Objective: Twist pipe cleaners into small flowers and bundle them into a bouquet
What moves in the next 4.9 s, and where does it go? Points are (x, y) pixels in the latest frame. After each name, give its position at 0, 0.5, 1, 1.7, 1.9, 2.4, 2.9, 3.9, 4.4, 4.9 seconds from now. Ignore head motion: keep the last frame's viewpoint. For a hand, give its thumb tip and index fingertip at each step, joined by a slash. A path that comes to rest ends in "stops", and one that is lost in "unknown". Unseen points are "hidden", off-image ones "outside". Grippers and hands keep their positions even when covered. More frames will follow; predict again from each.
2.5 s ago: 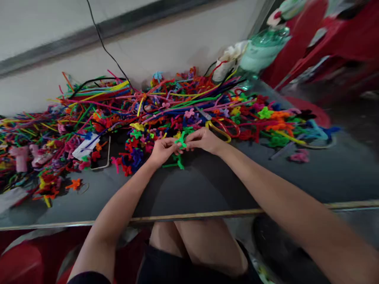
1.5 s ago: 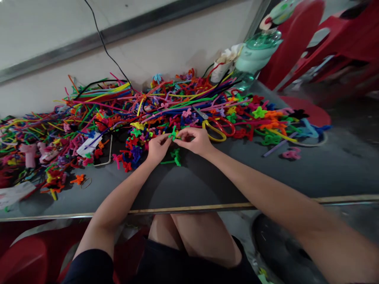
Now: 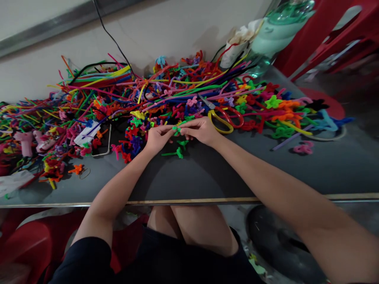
right hand: (178, 132)/(177, 131) (174, 134)/(179, 129) (176, 130)/(173, 125) (178, 128)/(173, 126) (180, 128)/(173, 129) (182, 130)/(172, 130) (178, 130)/(173, 129) (177, 128)/(174, 127) (179, 128)/(179, 124) (180, 124)/(178, 124)

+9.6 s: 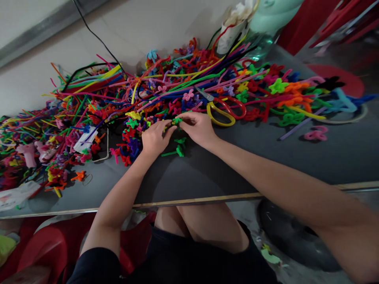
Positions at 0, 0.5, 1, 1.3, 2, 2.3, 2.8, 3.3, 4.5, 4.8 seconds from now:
left hand: (175, 127)/(172, 123) (173, 127)/(173, 129) (171, 126)/(172, 127) (174, 131)/(174, 129) (172, 128)/(173, 130) (175, 128)/(174, 131) (172, 126)/(172, 124) (170, 126)/(173, 129) (174, 128)/(173, 124) (168, 123)/(169, 122)
right hand: (178, 123)/(175, 120) (177, 123)/(175, 123) (175, 125)/(173, 125) (178, 127)/(172, 123) (177, 125)/(174, 125) (175, 125)/(175, 124) (175, 124)/(174, 122) (175, 126)/(173, 125) (180, 116)/(176, 126) (176, 129)/(175, 130)

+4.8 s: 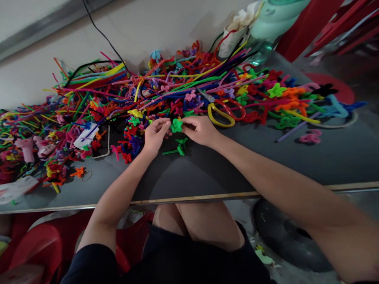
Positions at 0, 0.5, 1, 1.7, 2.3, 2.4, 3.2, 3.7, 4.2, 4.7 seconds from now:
left hand: (170, 121)/(171, 121) (181, 133)/(179, 127) (180, 132)/(177, 132) (177, 127)/(172, 131) (177, 128)/(173, 132) (177, 128)/(173, 132) (179, 130)/(174, 134) (175, 127)/(173, 129) (177, 132)/(177, 134) (178, 132)/(178, 136)
right hand: (177, 128)/(177, 128) (179, 129)/(179, 133) (175, 133)/(178, 135) (181, 125)/(175, 121) (179, 124)/(180, 125) (179, 124)/(180, 125) (181, 125)/(182, 127) (184, 120)/(180, 118) (179, 128)/(182, 127) (182, 124)/(178, 120)

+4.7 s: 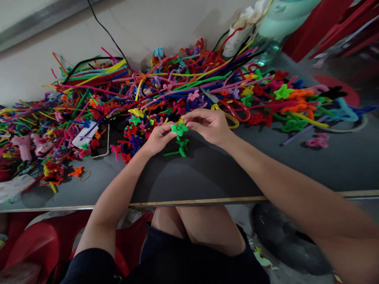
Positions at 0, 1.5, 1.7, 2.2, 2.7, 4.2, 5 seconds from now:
left hand: (180, 133)/(180, 137) (178, 129)/(176, 132) (176, 125)/(174, 127) (177, 125)/(177, 128) (174, 125)/(173, 128) (175, 122)/(177, 129) (175, 126)/(177, 125)
right hand: (185, 126)/(181, 120) (180, 129)/(177, 124) (179, 130)/(178, 125) (179, 125)/(180, 127) (180, 125)/(177, 127) (179, 125)/(178, 124) (179, 122)/(178, 122)

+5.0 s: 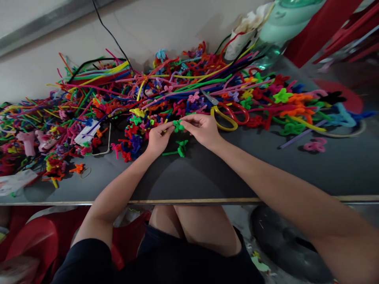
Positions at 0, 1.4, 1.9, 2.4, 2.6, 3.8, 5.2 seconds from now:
long green pipe cleaner: (200, 84) (200, 84) (200, 84) (200, 84) (200, 84) (200, 84) (217, 90)
left hand: (175, 126)/(177, 125) (174, 128)/(175, 126) (173, 123)/(173, 123) (170, 121)/(168, 122) (170, 123)/(171, 123) (187, 146)/(187, 141) (194, 152)/(192, 152)
right hand: (179, 122)/(178, 122) (176, 128)/(177, 130) (178, 123)/(179, 128) (184, 115)/(181, 123) (184, 114)/(182, 122) (191, 112)/(185, 126) (181, 93)/(186, 92)

